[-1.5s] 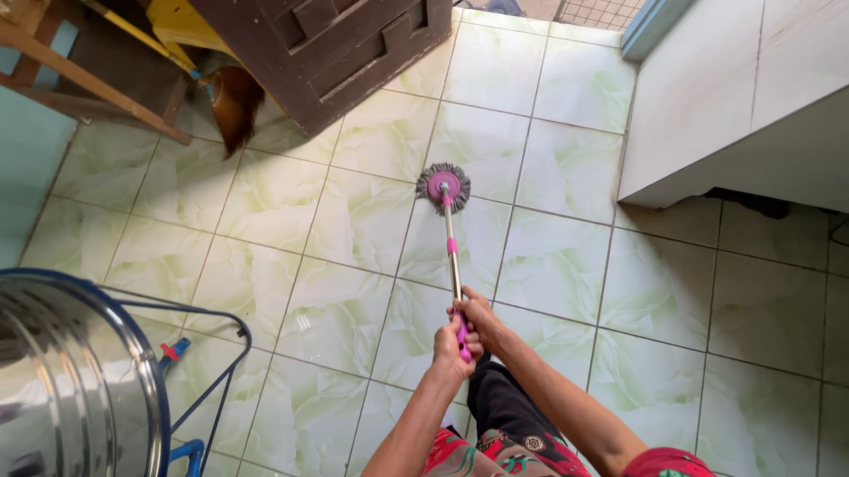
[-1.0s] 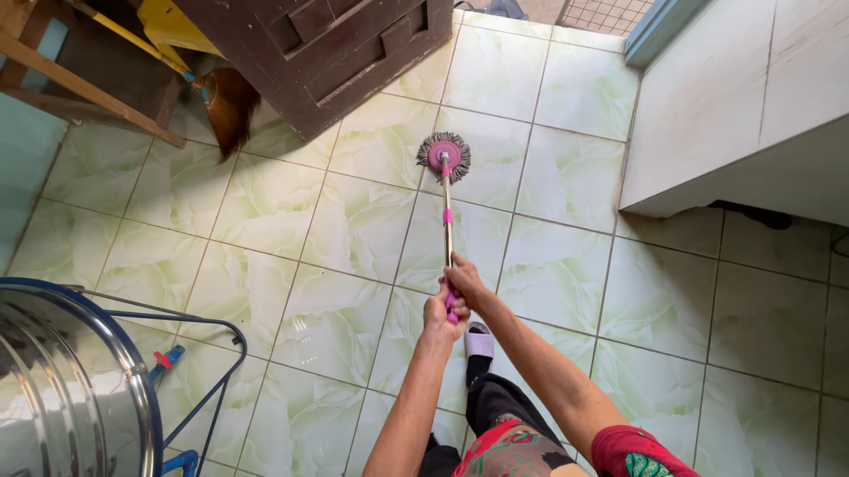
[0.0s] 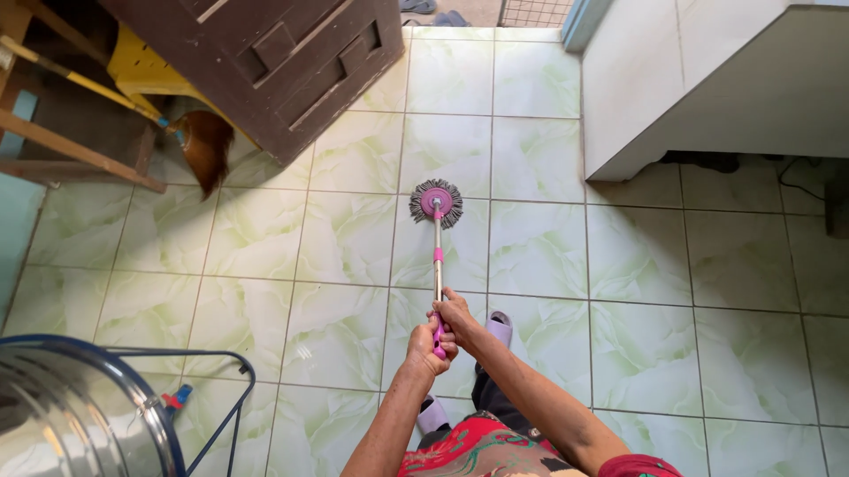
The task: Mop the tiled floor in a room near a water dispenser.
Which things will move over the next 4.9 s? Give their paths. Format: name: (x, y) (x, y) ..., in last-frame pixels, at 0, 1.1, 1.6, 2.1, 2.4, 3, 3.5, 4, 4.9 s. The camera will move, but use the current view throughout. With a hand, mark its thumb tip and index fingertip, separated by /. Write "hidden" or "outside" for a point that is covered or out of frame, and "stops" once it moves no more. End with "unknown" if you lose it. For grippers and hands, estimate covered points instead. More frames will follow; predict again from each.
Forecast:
pink spin mop: (438, 254) (429, 136) (441, 53) (453, 110) (478, 175) (494, 154) (505, 53) (512, 104) (544, 164)
left hand: (433, 314)/(442, 321) (428, 184)/(429, 181) (442, 113)/(449, 121) (467, 157)/(466, 162) (489, 223)/(490, 230) (505, 198)/(503, 202) (512, 97)/(510, 104) (524, 156)/(518, 156) (549, 208)/(542, 208)
right hand: (436, 303)/(445, 286) (430, 179)/(435, 169) (447, 99)/(454, 97) (467, 158)/(464, 154) (488, 237)/(487, 227) (504, 210)/(518, 205) (509, 99)/(515, 93) (520, 160)/(523, 157) (545, 219)/(550, 206)

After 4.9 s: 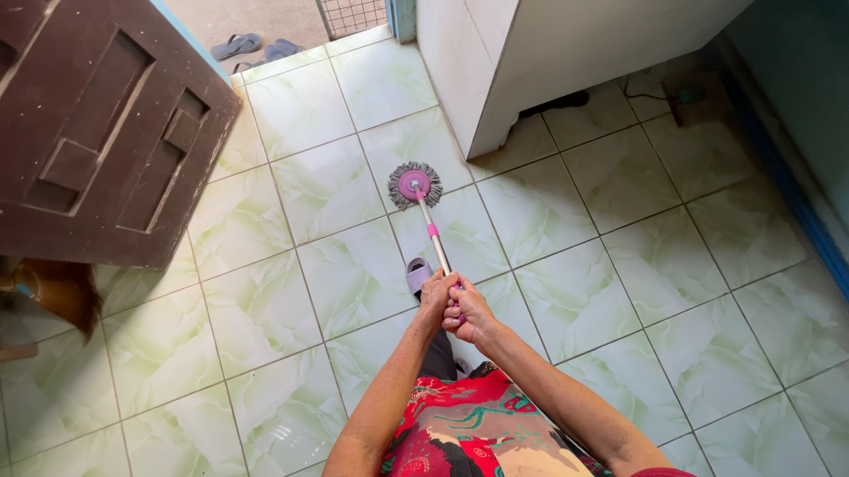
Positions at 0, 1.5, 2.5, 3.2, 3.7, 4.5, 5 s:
pink spin mop: (432, 231) (473, 131) (443, 39) (434, 156) (429, 138) (381, 44) (382, 81)
left hand: (453, 272)/(448, 270) (508, 181)/(495, 178) (456, 81)/(463, 88) (439, 221)/(441, 216) (445, 194)/(447, 188) (402, 89)/(406, 88) (405, 133)/(408, 128)
right hand: (450, 290)/(451, 274) (509, 192)/(509, 183) (468, 79)/(461, 95) (438, 208)/(442, 209) (443, 185)/(446, 183) (401, 93)/(404, 92) (404, 134)/(406, 128)

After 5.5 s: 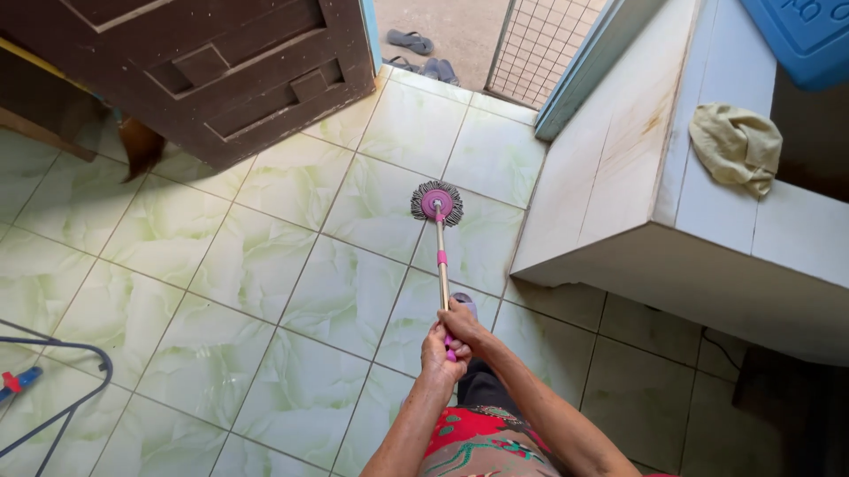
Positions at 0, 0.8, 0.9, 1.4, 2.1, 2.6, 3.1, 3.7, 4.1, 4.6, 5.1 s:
pink spin mop: (442, 257) (426, 202) (425, 193) (423, 154) (422, 97) (414, 152) (408, 192) (394, 160) (390, 112) (385, 73) (379, 136)
left hand: (438, 322)/(444, 317) (418, 255)/(424, 251) (418, 246)/(423, 241) (422, 203)/(427, 198) (417, 148)/(422, 145) (414, 205)/(418, 202) (411, 246)/(417, 241) (400, 209)/(403, 206) (393, 160)/(395, 158) (390, 118)/(391, 116) (379, 198)/(382, 194)
right hand: (441, 311)/(442, 313) (425, 245)/(428, 230) (424, 236)/(429, 221) (427, 194)/(436, 180) (421, 135)/(424, 129) (416, 195)/(413, 192) (413, 234)/(416, 223) (400, 199)/(403, 188) (394, 148)/(398, 140) (390, 109)/(394, 103) (383, 187)/(389, 173)

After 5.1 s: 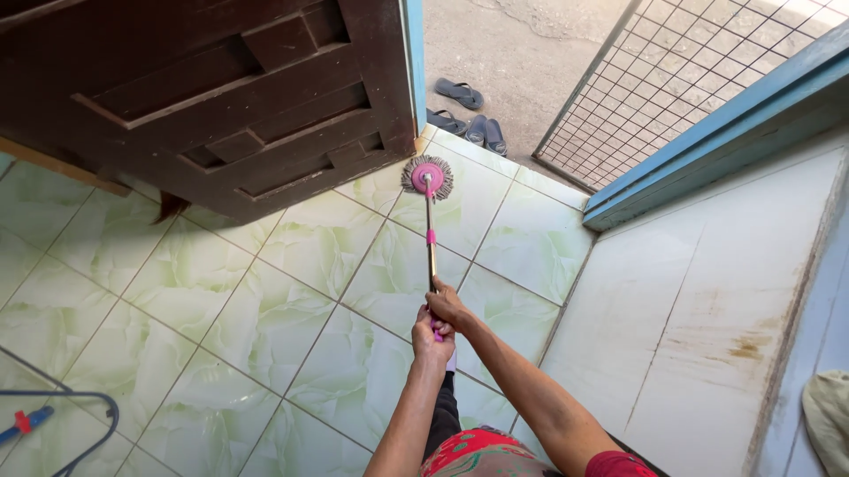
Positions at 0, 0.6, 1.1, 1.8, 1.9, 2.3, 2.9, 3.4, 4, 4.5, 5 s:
pink spin mop: (431, 237) (410, 332) (413, 294) (406, 220) (405, 229) (422, 283) (430, 230) (460, 237) (530, 339) (543, 278) (561, 238)
left hand: (424, 308)/(428, 305) (412, 400)/(421, 392) (437, 351)/(441, 350) (418, 266)/(428, 287) (431, 280)/(433, 292) (448, 348)/(443, 356) (449, 290)/(452, 298) (472, 303)/(474, 311) (533, 407)/(535, 418) (534, 343)/(535, 352) (553, 300)/(549, 310)
right hand: (430, 294)/(436, 273) (420, 388)/(425, 371) (433, 370)/(445, 348) (425, 279)/(419, 275) (432, 290)/(425, 284) (452, 354)/(445, 349) (456, 297)/(454, 289) (478, 311)/(475, 305) (540, 424)/(533, 414) (542, 352)/(538, 343) (563, 310)/(561, 302)

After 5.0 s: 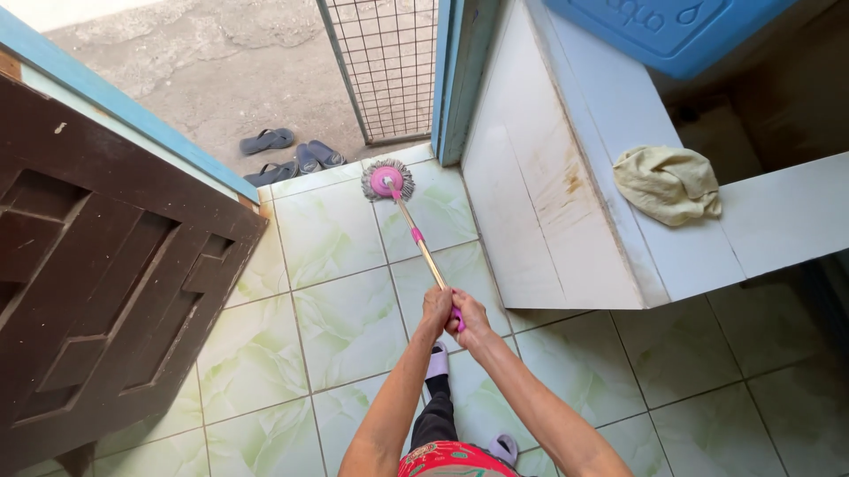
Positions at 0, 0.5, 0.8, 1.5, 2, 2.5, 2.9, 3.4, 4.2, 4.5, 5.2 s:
pink spin mop: (417, 235) (483, 301) (504, 333) (488, 237) (499, 269) (526, 368) (491, 313) (482, 412) (479, 471) (443, 392) (433, 405)
left hand: (446, 287)/(451, 296) (504, 362)/(508, 372) (532, 406)/(524, 389) (508, 293)/(504, 283) (516, 329)/(511, 324) (564, 433)/(557, 420) (514, 362)/(507, 349) (506, 475)/(496, 453) outside (474, 446)/(464, 430) outside/(464, 464)
right hand: (454, 292)/(449, 286) (513, 373)/(506, 367) (541, 414)/(533, 405) (512, 297)/(508, 293) (523, 338)/(517, 331) (573, 442)/(567, 440) (515, 372)/(511, 370) outside outside (482, 465)/(475, 445) (476, 475)/(474, 470)

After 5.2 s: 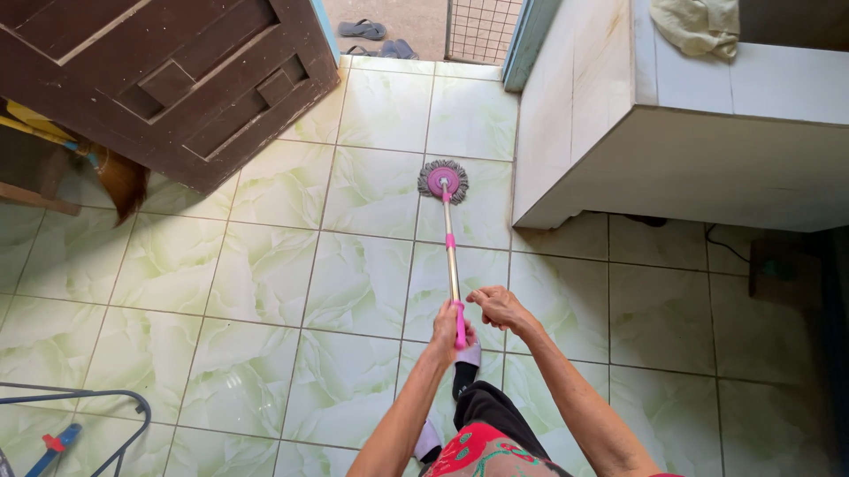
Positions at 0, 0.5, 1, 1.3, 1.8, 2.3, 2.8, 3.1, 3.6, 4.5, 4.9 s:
pink spin mop: (450, 241) (464, 307) (466, 269) (467, 224) (458, 209) (402, 221) (478, 224) (486, 220) (396, 221) (477, 229) (485, 210)
left hand: (458, 306)/(460, 300) (476, 373)/(478, 369) (474, 335)/(472, 325) (478, 280)/(481, 276) (451, 270)/(456, 269) (409, 283)/(414, 276) (478, 288)/(481, 278) (471, 279)/(476, 269) (398, 281)/(401, 276) (480, 296)/(483, 287) (487, 272)/(487, 266)
right hand: (472, 295)/(469, 301) (468, 355)/(463, 362) (468, 321)/(466, 323) (472, 275)/(472, 261) (441, 266)/(462, 247) (407, 277)/(410, 262) (476, 282)/(487, 267) (472, 269)/(479, 258) (401, 278)/(402, 269) (477, 285)/(488, 268) (483, 267)/(485, 255)

